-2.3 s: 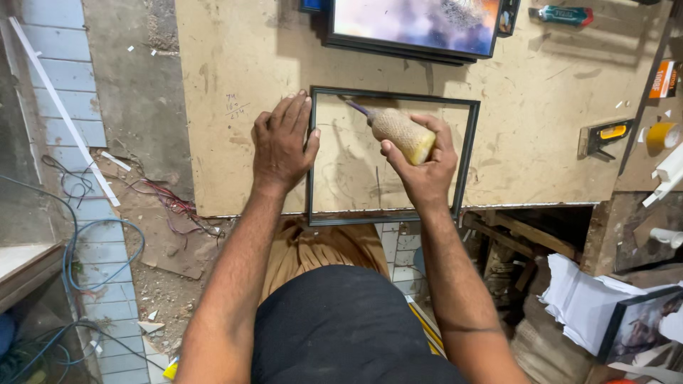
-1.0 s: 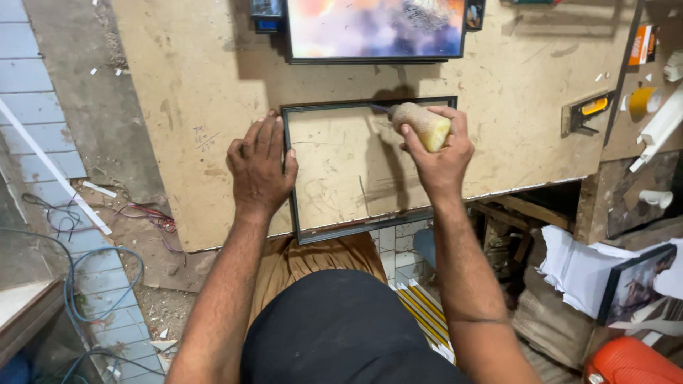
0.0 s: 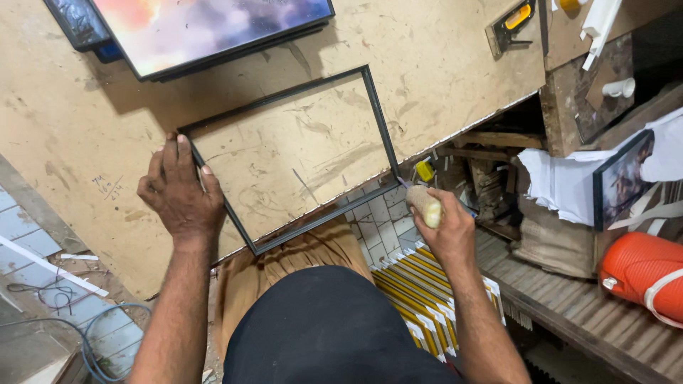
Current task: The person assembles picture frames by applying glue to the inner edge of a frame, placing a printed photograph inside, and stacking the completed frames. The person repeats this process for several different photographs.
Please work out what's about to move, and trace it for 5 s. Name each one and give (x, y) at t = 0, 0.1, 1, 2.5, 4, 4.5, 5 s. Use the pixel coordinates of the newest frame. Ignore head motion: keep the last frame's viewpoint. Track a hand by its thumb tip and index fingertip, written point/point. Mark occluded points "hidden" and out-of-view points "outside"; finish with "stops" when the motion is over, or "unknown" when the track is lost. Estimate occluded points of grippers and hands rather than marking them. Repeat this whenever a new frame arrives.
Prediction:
glue squeeze bottle: (424, 205) (429, 205) (252, 138) (379, 196) (433, 71) (427, 65) (427, 65)
black picture frame: (293, 158) (292, 156) (308, 150) (295, 148) (275, 137) stops
left hand: (205, 172)/(183, 140) (206, 172)/(184, 138) (193, 167)/(173, 142) (198, 171)/(178, 142) (320, 143)/(311, 125) unknown
right hand: (412, 208)/(431, 187) (418, 213)/(438, 191) (234, 158)/(248, 123) (370, 212)/(377, 184) (444, 84)/(485, 40) (605, 174)/(663, 175) (590, 195)/(620, 187)

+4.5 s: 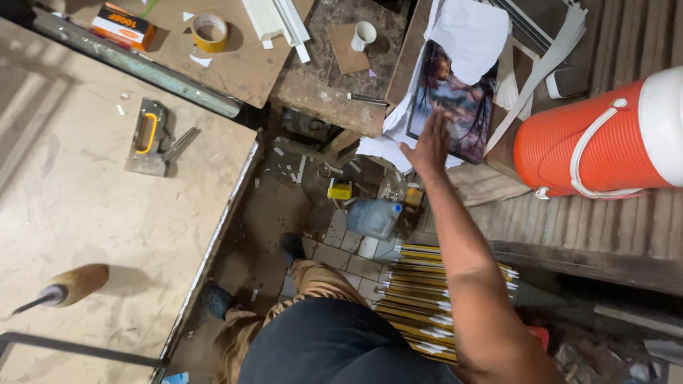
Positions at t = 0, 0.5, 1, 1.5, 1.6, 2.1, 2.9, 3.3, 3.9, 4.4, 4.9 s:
black picture frame: (75, 368) (75, 368) (75, 368) (75, 368) (75, 368) (75, 368) outside outside outside outside outside
winter village print: (454, 105) (449, 111) (414, 143) (154, 362) outside outside outside outside outside outside outside
right hand: (395, 141)/(438, 100) (417, 155)/(431, 128) (493, 176)/(488, 169) (261, 266)/(232, 245) (219, 333)/(188, 308) outside/(116, 378) (119, 362)/(91, 346) (162, 352)/(156, 336) (110, 381)/(101, 362) outside outside

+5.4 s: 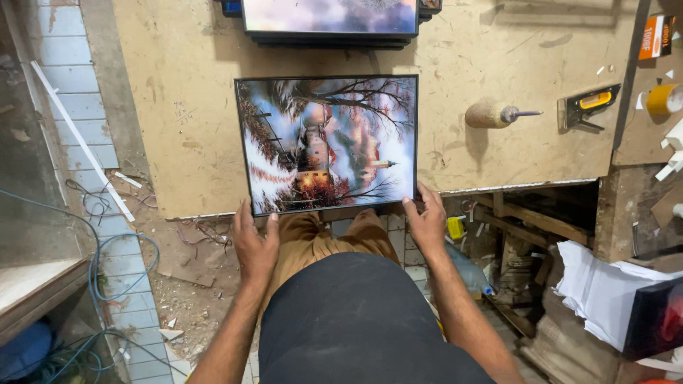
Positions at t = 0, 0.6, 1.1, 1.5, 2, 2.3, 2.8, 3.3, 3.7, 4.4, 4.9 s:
glue squeeze bottle: (489, 114) (489, 114) (489, 114) (489, 114) (489, 114) (489, 114) (489, 114) (489, 114) (467, 123) (288, 98) (271, 97)
black picture frame: (329, 144) (321, 146) outside outside outside stops
black picture frame: hidden hidden hidden hidden outside outside (318, 106) (321, 140) (325, 140) (313, 133) (312, 135)
winter village print: (329, 144) (321, 146) outside outside outside stops
left hand: (273, 214)/(246, 196) (222, 222)/(213, 189) outside outside (143, 79)/(130, 55) (165, 121)/(153, 94) (197, 200)/(187, 176) (251, 189)/(232, 181) (252, 135)/(219, 110) (243, 127)/(226, 95) (247, 127)/(229, 98)
right hand: (406, 199)/(417, 181) (423, 219)/(424, 197) outside outside outside unknown

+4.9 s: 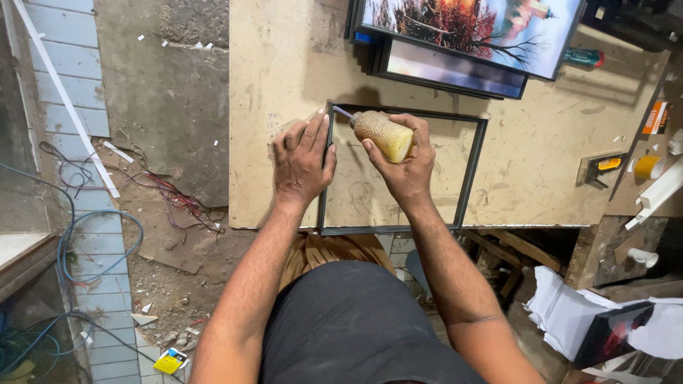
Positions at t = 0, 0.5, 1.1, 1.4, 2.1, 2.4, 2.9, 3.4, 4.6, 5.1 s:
glue squeeze bottle: (382, 134) (402, 135) (509, 158) (487, 226) (428, 180) (387, 140) (361, 197) (386, 231) (527, 193) (524, 177)
black picture frame: (400, 171) (395, 170) (376, 170) (369, 168) (387, 166) (393, 166) (394, 165) (387, 165) (377, 147) (377, 147)
left hand: (332, 149)/(324, 119) (329, 149)/(323, 118) (329, 149)/(329, 115) (328, 151)/(328, 118) (324, 143)/(324, 117) (323, 143)/(325, 118) (321, 142)/(322, 116) (325, 143)/(324, 117) (551, 214)/(553, 191) unknown
right hand: (369, 142)/(393, 119) (386, 139)/(411, 121) (499, 154)/(524, 146) (476, 226)/(500, 215) (418, 185)/(441, 169) (374, 147)/(400, 128) (349, 198)/(363, 177) (377, 242)/(389, 218) (582, 254)/(613, 245) (615, 335)/(645, 349)

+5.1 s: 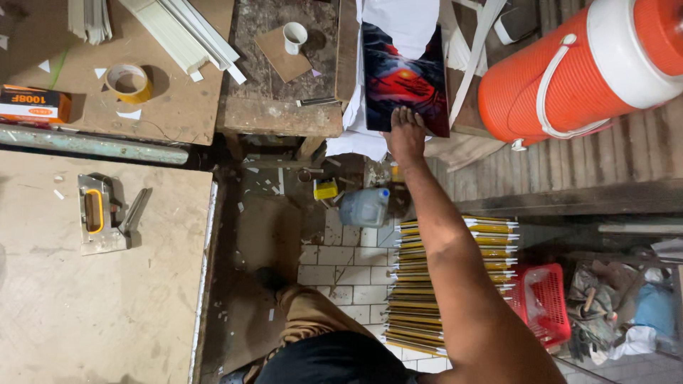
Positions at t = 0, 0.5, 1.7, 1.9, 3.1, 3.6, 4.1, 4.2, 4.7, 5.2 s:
red sunset print: (404, 83) (389, 122) outside outside outside outside outside outside outside outside
right hand: (372, 132)/(391, 95) (408, 154)/(403, 145) outside outside outside outside outside outside outside outside

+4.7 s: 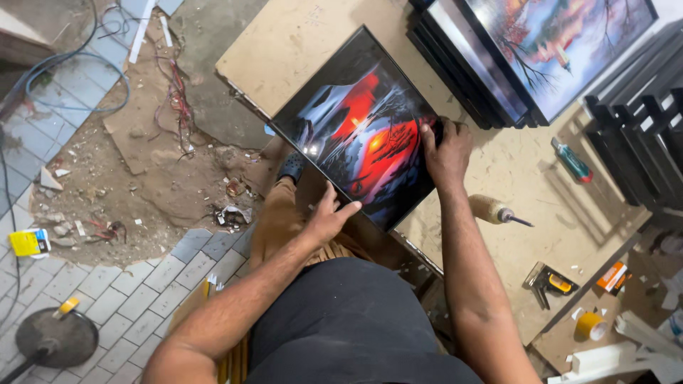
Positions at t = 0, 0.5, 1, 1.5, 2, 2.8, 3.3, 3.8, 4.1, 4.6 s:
glue squeeze bottle: (490, 210) (490, 210) (490, 210) (490, 210) (490, 210) (490, 210) (490, 210) (490, 210) (491, 214) (488, 235)
black picture frame: (357, 130) (332, 166) (456, 58) outside (535, 10) stops
black picture frame: hidden hidden hidden hidden hidden outside outside outside (380, 78) (396, 148)
red sunset print: (357, 130) (331, 165) (453, 59) outside (535, 10) stops
left hand: (353, 202)/(325, 179) (282, 208)/(275, 186) (370, 74)/(378, 33) outside outside outside outside/(344, 2) (435, 134)/(419, 57) (359, 198)/(385, 179) (353, 212)/(371, 202)
right hand: (422, 125)/(440, 113) (394, 207)/(392, 194) (490, 177)/(503, 157) (573, 88)/(587, 73) (623, 102)/(616, 108) outside/(655, 118) outside (474, 212)/(459, 192) (481, 215)/(523, 221) (472, 237)/(507, 229)

